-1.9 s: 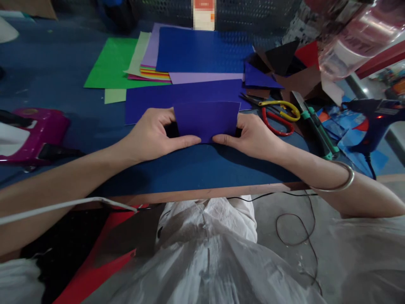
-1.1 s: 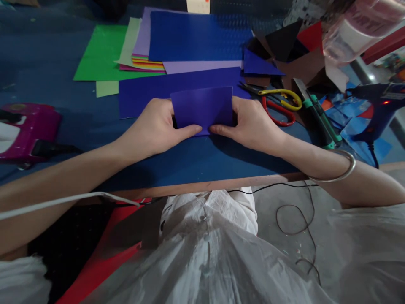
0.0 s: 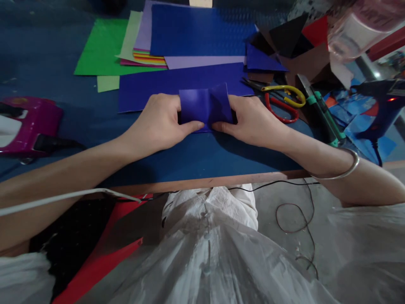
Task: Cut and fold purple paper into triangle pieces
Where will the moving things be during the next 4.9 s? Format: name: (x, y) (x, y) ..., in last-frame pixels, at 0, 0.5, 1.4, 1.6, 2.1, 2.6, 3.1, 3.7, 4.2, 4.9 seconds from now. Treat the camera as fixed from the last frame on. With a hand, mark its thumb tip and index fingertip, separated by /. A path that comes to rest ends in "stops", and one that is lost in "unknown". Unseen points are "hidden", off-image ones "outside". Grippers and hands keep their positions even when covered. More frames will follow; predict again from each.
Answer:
left hand: (205, 125)/(196, 119) (205, 126)/(198, 121) (204, 127)/(198, 113) (203, 128)/(193, 105) (199, 129)/(198, 136) (191, 144)/(201, 140) (172, 150)/(195, 141) (172, 145)/(194, 137) (184, 92)/(192, 86) (195, 83)/(195, 49)
right hand: (214, 126)/(218, 117) (214, 126)/(217, 117) (212, 132)/(217, 105) (214, 133)/(221, 108) (214, 133)/(221, 108) (212, 132)/(222, 110) (220, 133)/(225, 111) (230, 120)/(230, 110) (221, 105)/(243, 120) (223, 106)/(235, 117)

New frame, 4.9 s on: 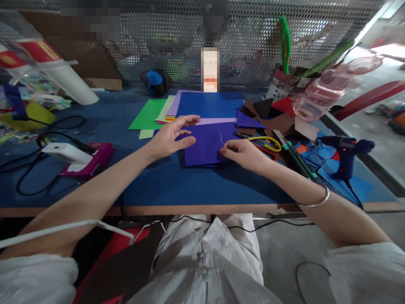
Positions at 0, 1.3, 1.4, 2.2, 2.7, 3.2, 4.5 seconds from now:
small purple paper piece: (204, 148) (208, 138) (209, 138) (207, 142) (204, 142) (204, 140) (206, 146)
left hand: (198, 140)/(201, 120) (192, 128)/(194, 122) (192, 128)/(193, 122) (186, 127)/(191, 126) (187, 127)/(188, 129) (188, 127)/(187, 130) (197, 142)/(197, 137)
right hand: (218, 150)/(227, 158) (220, 140)/(229, 149) (220, 140)/(229, 149) (220, 141)/(230, 151) (220, 143)/(229, 152) (219, 145)/(224, 151) (218, 146)/(220, 149)

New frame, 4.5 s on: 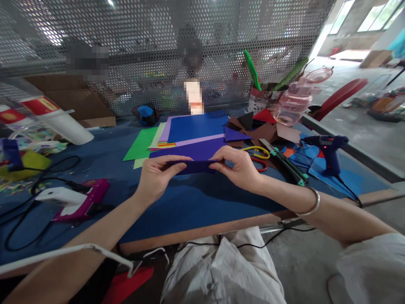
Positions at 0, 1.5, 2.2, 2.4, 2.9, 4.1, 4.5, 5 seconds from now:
small purple paper piece: (197, 166) (198, 170) (201, 173) (200, 172) (196, 170) (192, 179) (192, 182) (194, 183)
left hand: (189, 164)/(188, 159) (189, 166)/(190, 163) (183, 159)/(191, 155) (184, 158)/(191, 157) (180, 153)/(189, 157) (179, 151)/(179, 169) (187, 157)/(184, 166) (195, 167)/(186, 172)
right hand: (209, 164)/(211, 166) (212, 161)/(211, 167) (212, 157)/(215, 167) (211, 158)/(215, 167) (212, 161)/(212, 168) (210, 171)/(214, 180) (208, 170)/(218, 181) (208, 173)/(215, 183)

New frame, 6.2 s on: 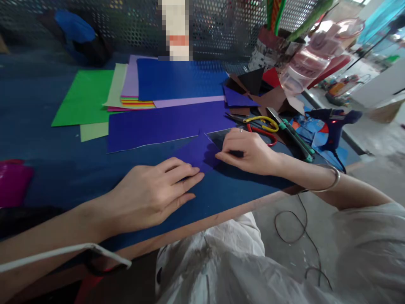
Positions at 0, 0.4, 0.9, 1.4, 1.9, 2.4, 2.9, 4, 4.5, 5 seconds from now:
left hand: (192, 190)/(204, 175) (196, 195)/(201, 177) (196, 195)/(203, 180) (196, 197)/(203, 180) (197, 196)/(206, 179) (195, 196)/(205, 179) (194, 193)/(203, 177) (189, 193)/(204, 193) (184, 197)/(193, 199) (178, 199)/(190, 201)
right hand: (216, 156)/(226, 163) (208, 169)/(218, 168) (206, 172)/(219, 160) (208, 161)/(228, 149) (225, 162)/(237, 149) (226, 150)/(239, 148) (207, 169)/(212, 165) stops

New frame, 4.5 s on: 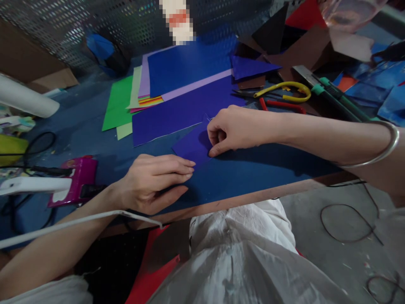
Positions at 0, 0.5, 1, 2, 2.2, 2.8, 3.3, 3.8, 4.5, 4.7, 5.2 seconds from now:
small purple paper piece: (196, 147) (195, 146) (195, 147) (200, 146) (192, 134) (173, 130) (173, 122) (176, 118) (179, 139) (177, 139) (172, 117)
left hand: (185, 183)/(193, 185) (180, 185)/(189, 186) (176, 154)/(184, 150) (189, 147)/(187, 129) (176, 134)/(172, 114) (160, 120)/(182, 125) (164, 130)/(175, 121) (165, 130)/(171, 117) (175, 139)/(180, 131) (176, 140)/(177, 129) (149, 148)/(175, 138)
right hand: (211, 154)/(215, 152) (211, 155)/(216, 151) (202, 137)/(211, 136) (215, 115)/(220, 121) (216, 100)/(215, 112) (202, 113)/(204, 117) (202, 115)/(203, 119) (209, 116)/(199, 104) (197, 114)/(200, 114) (199, 115)/(200, 115) (208, 121)/(196, 130)

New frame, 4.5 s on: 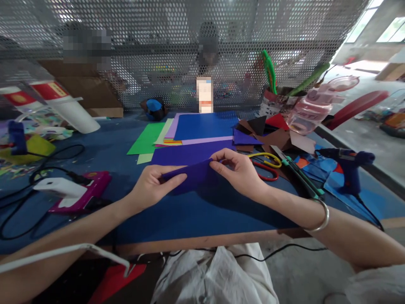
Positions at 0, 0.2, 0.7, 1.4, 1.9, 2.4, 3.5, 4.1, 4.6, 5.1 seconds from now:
small purple paper piece: (193, 176) (193, 175) (195, 162) (190, 165) (194, 170) (194, 173) (199, 184) (193, 180) (195, 175) (196, 175)
left hand: (192, 175)/(195, 170) (192, 176)/(194, 169) (172, 178)/(192, 175) (177, 183)/(200, 179) (181, 191)/(205, 186) (182, 194)/(207, 190) (189, 193)/(200, 174) (193, 186)/(192, 182) (195, 182)/(179, 191) unknown
right hand: (209, 163)/(210, 163) (210, 164)/(211, 164) (215, 168)/(207, 173) (205, 168)/(206, 160) (211, 163)/(212, 159) (211, 165)/(213, 159) (213, 190)/(219, 185) (207, 187)/(212, 185) (208, 183)/(223, 187) (210, 185)/(221, 186)

